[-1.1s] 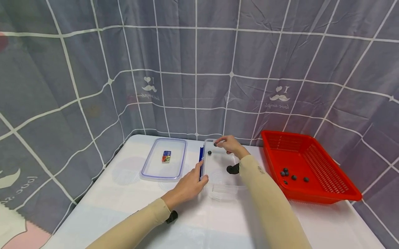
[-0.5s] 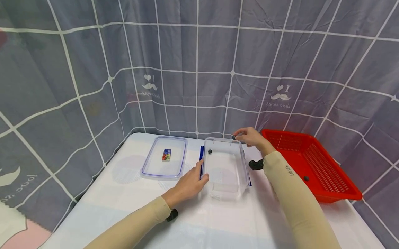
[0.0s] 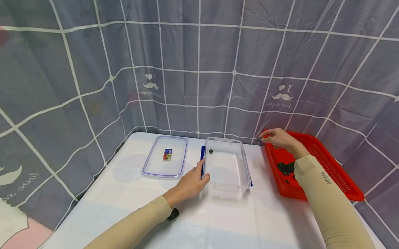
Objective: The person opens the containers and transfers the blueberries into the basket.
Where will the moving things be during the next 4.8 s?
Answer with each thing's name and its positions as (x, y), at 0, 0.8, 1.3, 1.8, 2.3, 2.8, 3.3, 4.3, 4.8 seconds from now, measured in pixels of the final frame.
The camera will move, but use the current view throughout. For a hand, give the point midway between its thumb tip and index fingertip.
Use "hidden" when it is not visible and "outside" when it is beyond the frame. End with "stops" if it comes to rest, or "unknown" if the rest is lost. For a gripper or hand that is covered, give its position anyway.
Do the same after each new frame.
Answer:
dark blueberry: (260, 139) (289, 162) (289, 178) stops
right hand: (259, 139) (288, 164) (291, 167) (265, 149) (236, 143) (216, 143) (212, 148) (209, 153) (208, 153)

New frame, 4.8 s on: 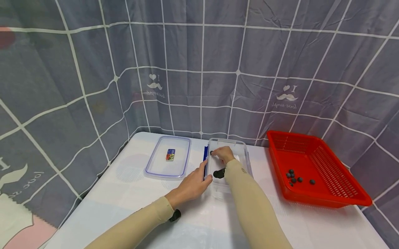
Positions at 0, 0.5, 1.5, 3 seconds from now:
dark blueberry: (212, 153) (214, 153) (231, 142) (295, 169)
right hand: (211, 154) (212, 154) (230, 143) (296, 169)

